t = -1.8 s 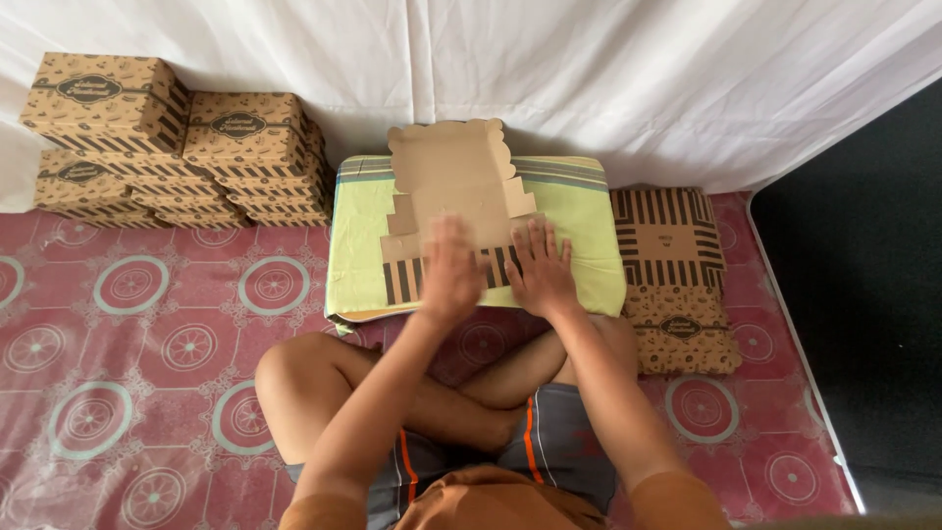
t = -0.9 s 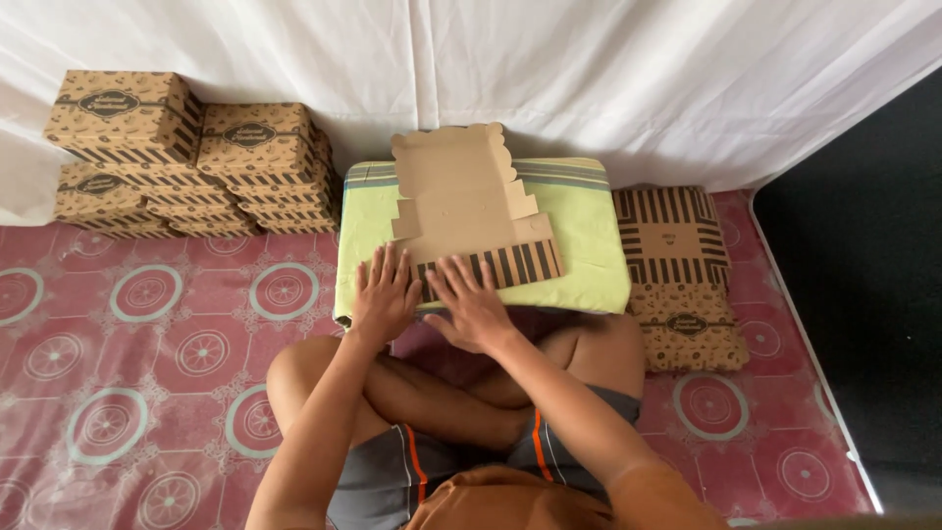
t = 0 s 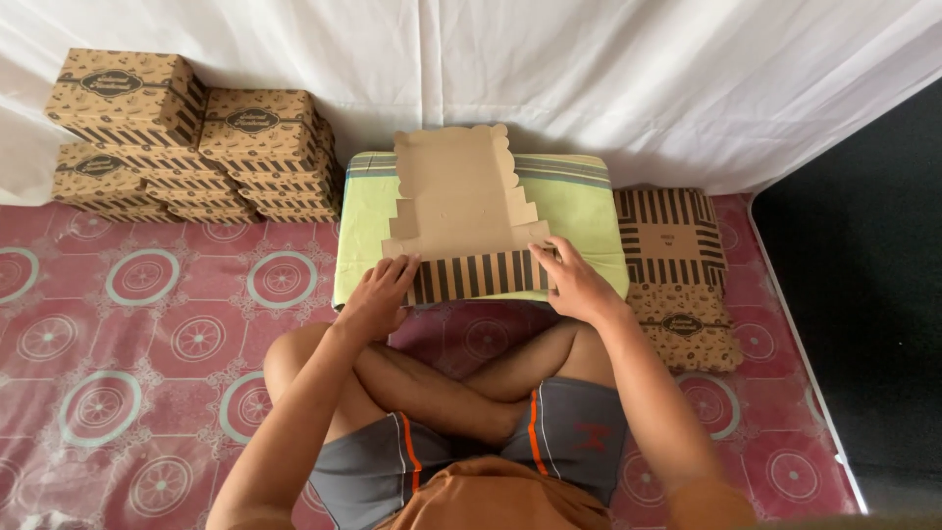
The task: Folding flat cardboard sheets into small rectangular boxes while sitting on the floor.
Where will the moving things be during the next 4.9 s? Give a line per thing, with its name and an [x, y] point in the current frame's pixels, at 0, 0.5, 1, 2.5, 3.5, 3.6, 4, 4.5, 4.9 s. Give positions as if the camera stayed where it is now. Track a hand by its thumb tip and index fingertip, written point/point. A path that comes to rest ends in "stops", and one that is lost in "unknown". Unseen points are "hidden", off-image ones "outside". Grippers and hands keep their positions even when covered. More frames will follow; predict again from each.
flat printed cardboard box blank: [461, 219] [473, 231] stops
left hand: [408, 312]/[418, 257] [403, 286]/[409, 274] [411, 230]/[384, 213] [472, 267]/[470, 236] [471, 265]/[470, 236] [469, 266]/[470, 236] [473, 266]/[466, 233] [471, 265]/[465, 233] [521, 263]/[512, 234]
right hand: [554, 295]/[529, 248] [560, 266]/[554, 263] [537, 214]/[556, 202] [494, 254]/[510, 224] [477, 250]/[486, 221] [465, 260]/[471, 228] [510, 244]/[533, 214] [494, 251]/[508, 221] [519, 249]/[521, 219]

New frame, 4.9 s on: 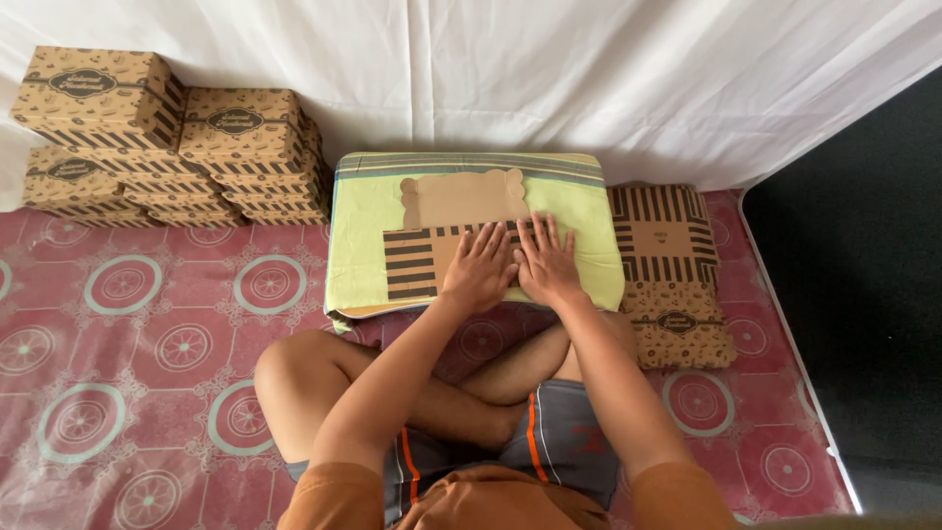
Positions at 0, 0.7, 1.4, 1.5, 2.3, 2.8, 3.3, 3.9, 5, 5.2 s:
left hand: [517, 266]/[507, 236] [483, 257]/[455, 223] [420, 256]/[384, 231] [439, 249]/[399, 227] [424, 262]/[403, 231] stops
right hand: [515, 252]/[516, 221] [514, 251]/[518, 223] [513, 253]/[517, 223] [513, 252]/[518, 223] [512, 254]/[517, 224] [419, 268]/[426, 235] [478, 248]/[501, 219] [497, 247]/[511, 218] [420, 267]/[428, 233] [446, 262]/[455, 228]

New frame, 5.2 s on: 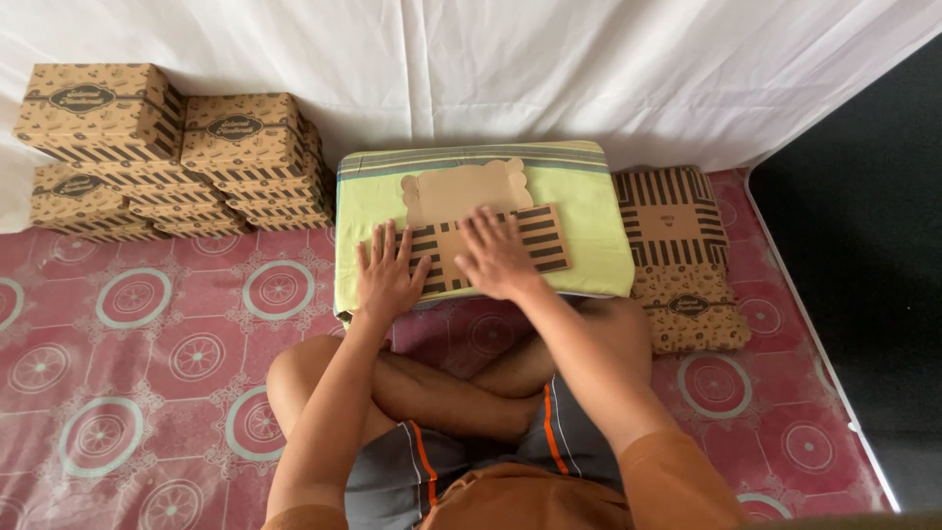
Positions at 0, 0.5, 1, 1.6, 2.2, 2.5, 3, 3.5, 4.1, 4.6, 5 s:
flat printed cardboard box blank: [475, 228] [472, 230] [475, 227] [475, 228] [476, 228] [477, 230] [489, 192] [458, 239] [443, 249] [437, 267] [438, 267]
left hand: [431, 260]/[409, 231] [432, 260]/[409, 231] [466, 253]/[447, 221] [442, 258]/[422, 227] [444, 259]/[423, 228] [446, 270]/[419, 225] [408, 221]/[406, 220] [360, 298]/[377, 257] [463, 312]/[441, 269] [448, 318]/[424, 281] [442, 284]/[414, 238]
right hand: [455, 255]/[461, 222] [437, 255]/[446, 223] [500, 242]/[508, 214] [503, 240]/[508, 212] [484, 246]/[491, 218] [531, 254]/[563, 201] [571, 233]/[578, 231] [539, 218]/[572, 195] [519, 217]/[517, 205] [508, 264]/[491, 267] [510, 264]/[493, 266]

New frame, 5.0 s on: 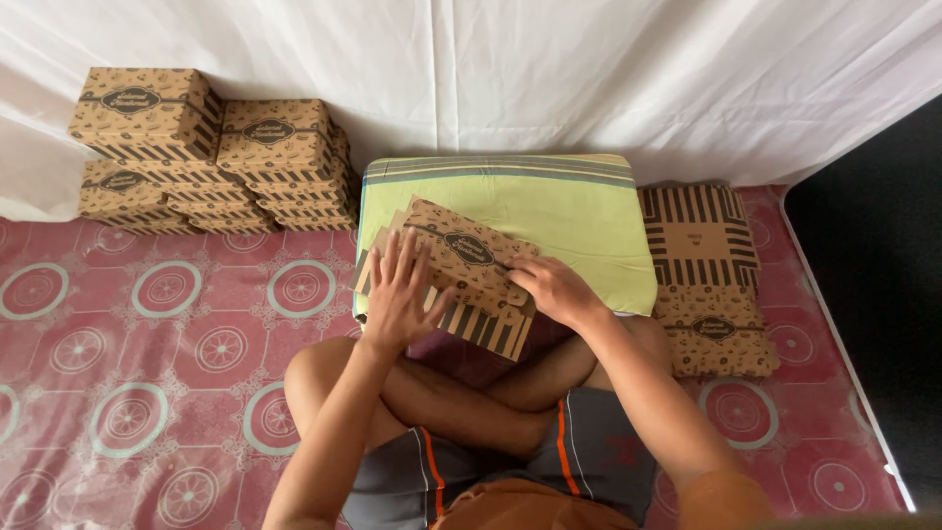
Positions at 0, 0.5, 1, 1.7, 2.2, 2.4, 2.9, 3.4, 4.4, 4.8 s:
flat printed cardboard box blank: [453, 277] [453, 276] [457, 284] [465, 311] [464, 319] [464, 329] [459, 327] [502, 271] stops
left hand: [456, 295]/[431, 246] [458, 285]/[430, 241] [456, 287]/[426, 251] [453, 327]/[426, 287] [437, 290]/[425, 260] [435, 299]/[422, 266] [437, 295]/[435, 275] [465, 242]/[449, 231] [487, 266]/[479, 227] [496, 266]/[478, 230]
right hand: [526, 277]/[509, 278] [463, 284]/[483, 246] [467, 294]/[481, 254] [467, 368]/[481, 289] [496, 306]/[495, 280] [496, 314]/[495, 287] [519, 303]/[520, 286] [518, 214]/[517, 199] [456, 253]/[467, 215] [494, 226]/[519, 197]

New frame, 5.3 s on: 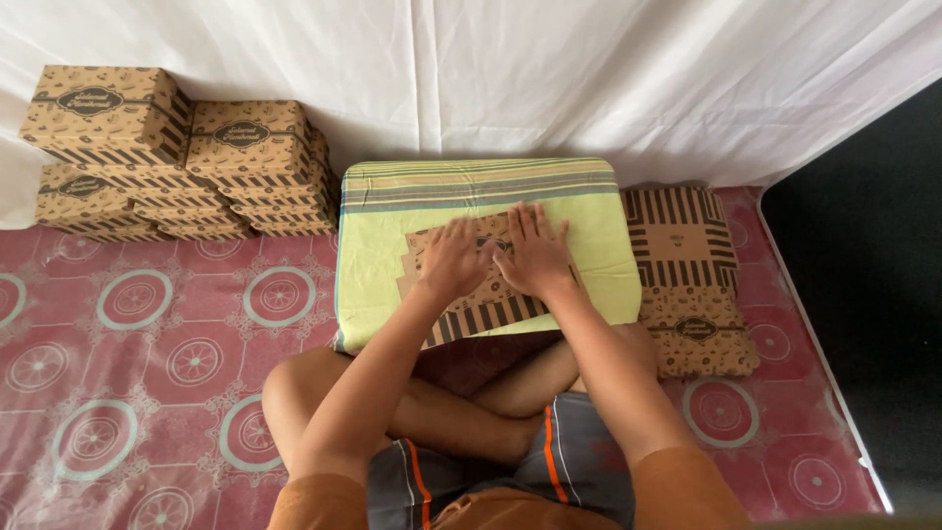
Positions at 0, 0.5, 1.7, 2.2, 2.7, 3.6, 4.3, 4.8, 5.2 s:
left hand: [503, 249]/[479, 226] [473, 250]/[451, 221] [479, 253]/[455, 223] [502, 257]/[480, 223] [455, 269]/[434, 230] [450, 270]/[431, 230] [453, 272]/[431, 231] [451, 270]/[431, 231] [460, 266]/[431, 230]
right hand: [494, 252]/[511, 212] [498, 249]/[513, 211] [499, 249]/[514, 211] [501, 247]/[514, 211] [439, 254]/[457, 221] [415, 258]/[432, 224] [427, 260]/[447, 225] [420, 260]/[434, 221] [474, 235]/[499, 204]

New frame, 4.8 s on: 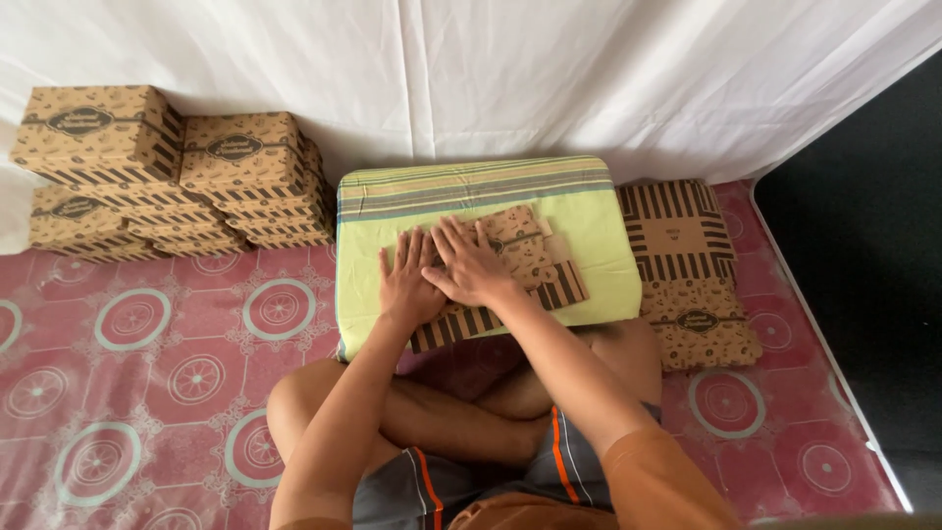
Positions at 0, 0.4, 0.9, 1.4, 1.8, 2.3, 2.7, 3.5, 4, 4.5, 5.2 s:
left hand: [451, 273]/[429, 235] [460, 269]/[430, 234] [459, 269]/[430, 235] [455, 271]/[430, 235] [484, 254]/[449, 229] [464, 253]/[429, 229] [529, 243]/[510, 212] [496, 248]/[472, 221] [491, 233]/[469, 207] [463, 236]/[429, 214] [469, 233]/[450, 200]
right hand: [420, 265]/[432, 225] [473, 237]/[496, 204] [464, 250]/[477, 214] [442, 270]/[450, 231] [486, 252]/[497, 215] [487, 251]/[498, 214] [510, 256]/[505, 212] [501, 252]/[505, 214] stops

